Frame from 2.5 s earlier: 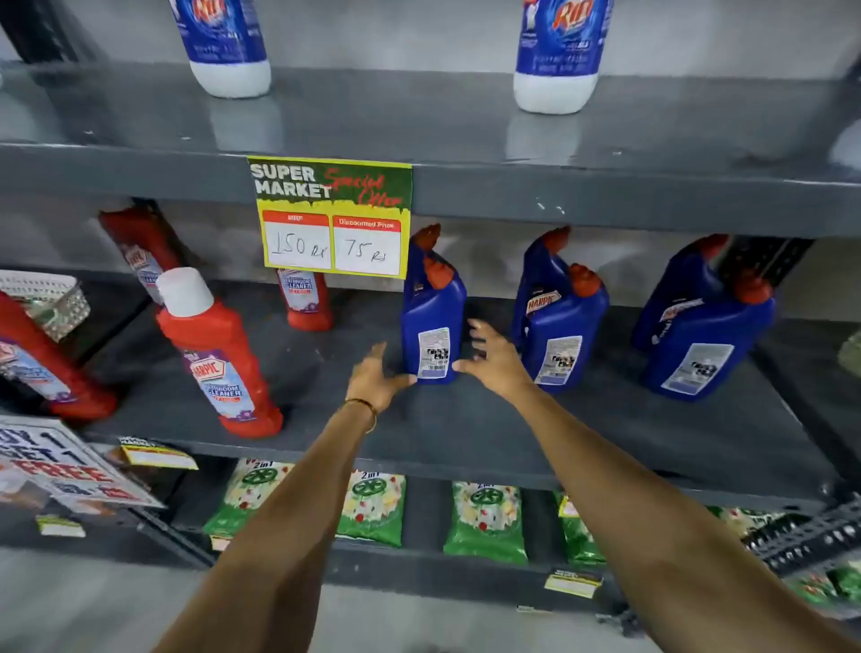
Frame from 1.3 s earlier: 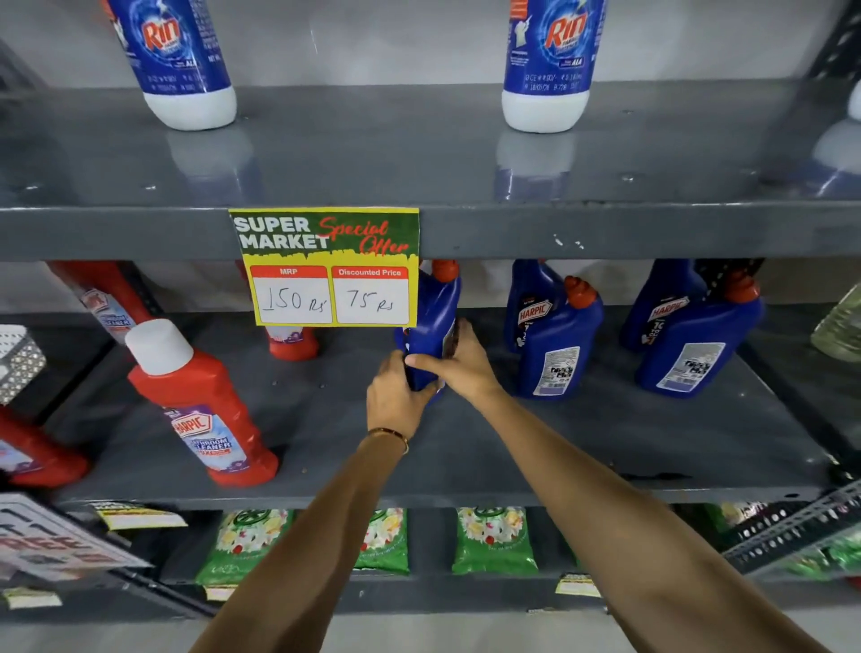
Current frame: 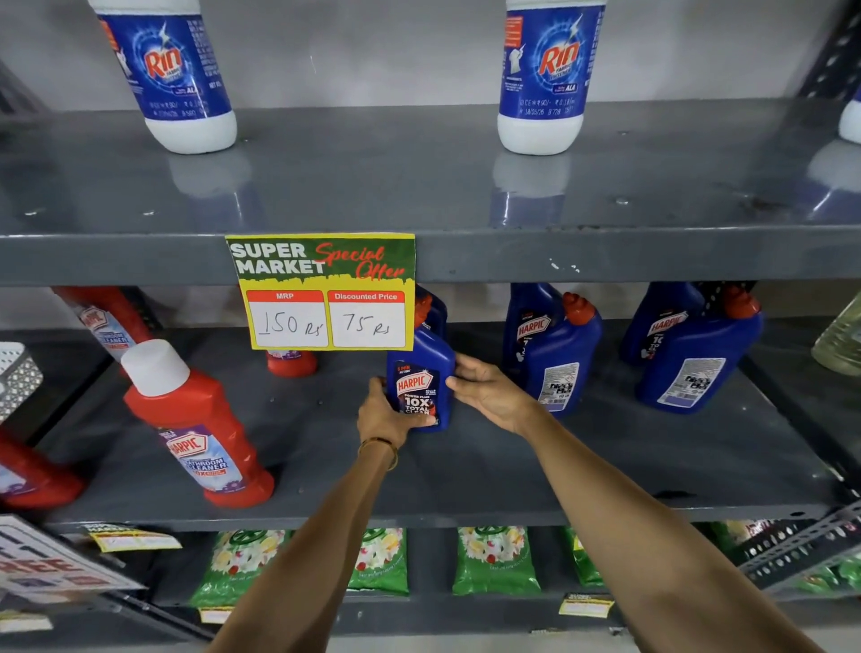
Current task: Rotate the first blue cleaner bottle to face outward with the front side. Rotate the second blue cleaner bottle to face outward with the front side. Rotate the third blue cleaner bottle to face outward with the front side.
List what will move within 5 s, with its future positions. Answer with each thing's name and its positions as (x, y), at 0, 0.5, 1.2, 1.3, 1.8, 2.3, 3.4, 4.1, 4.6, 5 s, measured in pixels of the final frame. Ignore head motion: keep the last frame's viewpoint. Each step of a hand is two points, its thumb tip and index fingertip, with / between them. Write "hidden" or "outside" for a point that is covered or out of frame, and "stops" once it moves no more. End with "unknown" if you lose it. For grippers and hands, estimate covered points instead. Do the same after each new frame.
blue Harpic cleaner bottle: (560, 358) (560, 358) (560, 358) (560, 358) (559, 357) (579, 341) (575, 353) (555, 364) stops
left hand: (438, 418)/(397, 389) (424, 431)/(386, 409) (509, 430)/(478, 397) (522, 428)/(486, 385) (552, 411)/(527, 379) (573, 399)/(540, 380) (576, 408)/(537, 384) (565, 411)/(522, 397) (591, 441)/(562, 432) (667, 413)/(624, 386)
right hand: (445, 384)/(435, 356) (449, 398)/(454, 364) (561, 418)/(575, 405) (562, 413)/(584, 387) (561, 402)/(558, 371) (557, 385)/(561, 344) (596, 366)/(579, 339) (582, 383)/(568, 351) (650, 425)/(647, 403) (712, 413)/(724, 394)

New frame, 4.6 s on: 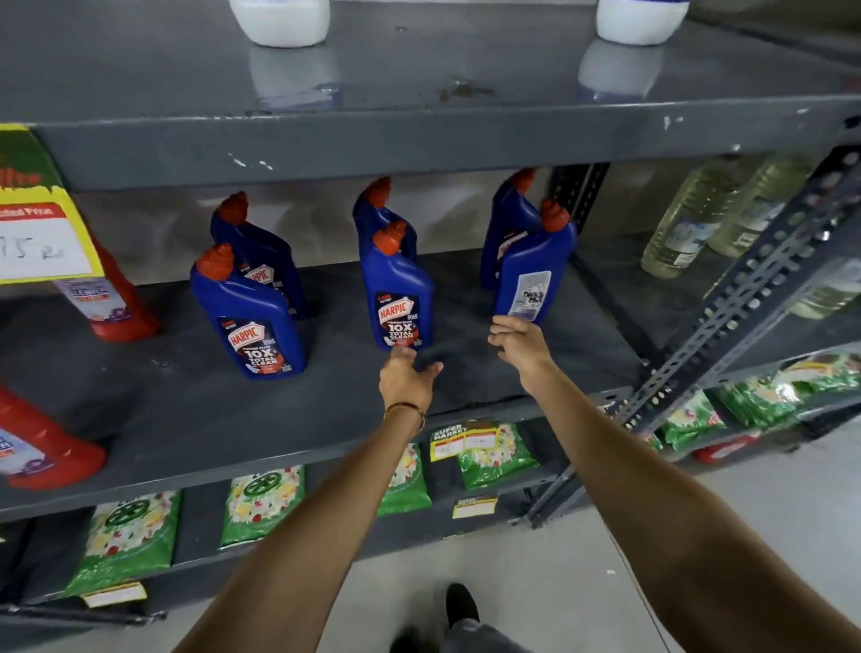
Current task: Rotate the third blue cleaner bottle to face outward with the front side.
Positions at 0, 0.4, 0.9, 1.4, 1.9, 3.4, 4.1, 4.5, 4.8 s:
blue Harpic cleaner bottle: (534, 269) (534, 269) (531, 269) (538, 262) (572, 261) (538, 278) (537, 285) (556, 310) (565, 325)
left hand: (439, 363)/(416, 358) (504, 327)/(472, 308) (525, 316)/(501, 290) (543, 304)/(513, 300) (550, 311)/(537, 308) (536, 327)/(505, 314) (530, 333)/(507, 318) (544, 358)/(521, 343) (554, 375)/(527, 358)
right hand: (491, 341)/(492, 321) (545, 322)/(559, 305) (535, 301)/(539, 281) (535, 291)/(538, 266) (560, 274)/(552, 260) (554, 306)/(543, 289) (549, 325)/(548, 308) (567, 350)/(564, 333) (576, 365)/(574, 348)

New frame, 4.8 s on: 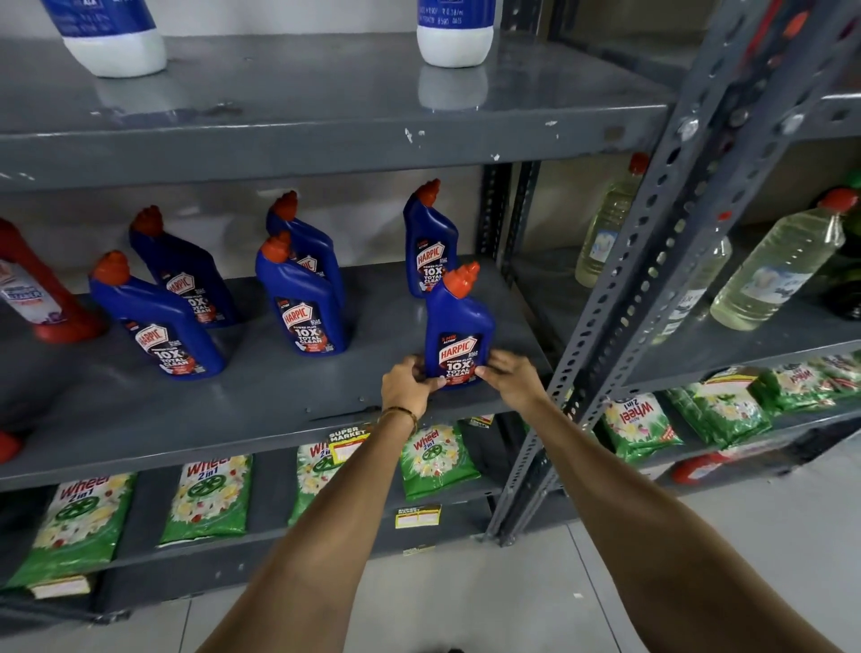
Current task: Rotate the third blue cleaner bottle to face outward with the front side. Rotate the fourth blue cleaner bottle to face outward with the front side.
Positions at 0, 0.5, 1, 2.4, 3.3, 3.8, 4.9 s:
blue Harpic cleaner bottle: (301, 300) (301, 300) (301, 300) (301, 300) (300, 309) (298, 346) (302, 359)
left hand: (448, 380)/(429, 364) (450, 384)/(429, 369) (451, 387)/(431, 372) (267, 377)/(254, 359) (292, 350)/(285, 341) (287, 388)/(278, 377) (212, 414)/(205, 395)
right hand: (476, 372)/(481, 356) (478, 374)/(478, 356) (478, 377)/(478, 360) (332, 372)/(353, 346) (335, 343)/(340, 330) (335, 378)/(339, 361) (334, 414)/(359, 394)

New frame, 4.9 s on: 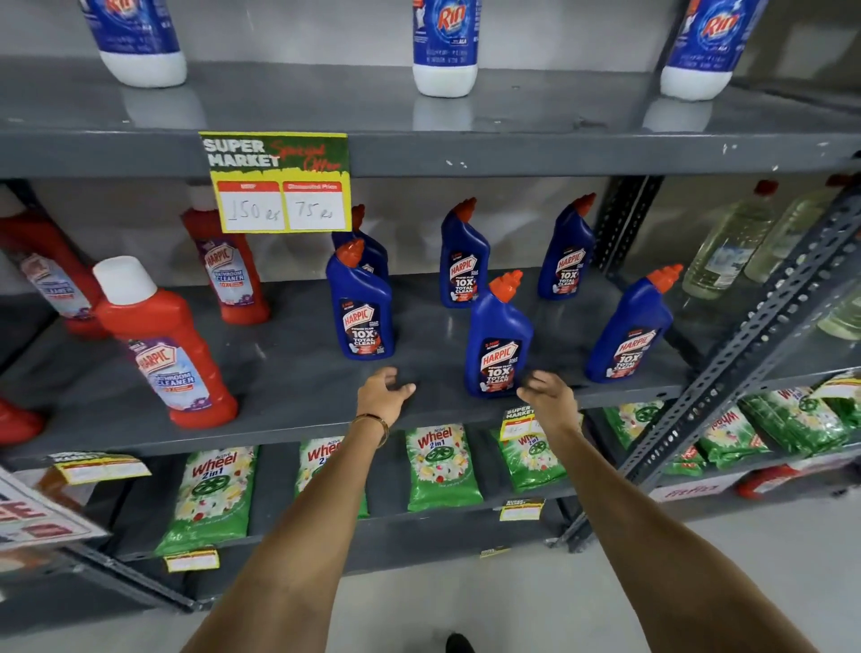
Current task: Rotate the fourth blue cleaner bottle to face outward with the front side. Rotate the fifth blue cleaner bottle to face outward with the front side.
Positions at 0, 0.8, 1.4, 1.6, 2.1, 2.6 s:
blue Harpic cleaner bottle: (359, 306) (359, 306) (363, 312) (362, 320) (363, 345) (362, 351)
left hand: (414, 386)/(395, 371) (353, 356)/(333, 343) (354, 347)/(345, 332) (354, 358)/(346, 343) (351, 381)/(339, 372) (352, 388)/(338, 375)
right hand: (518, 391)/(531, 376) (400, 353)/(421, 336) (382, 336)/(385, 322) (384, 346)/(390, 333) (385, 372)/(388, 360) (386, 379)/(388, 367)

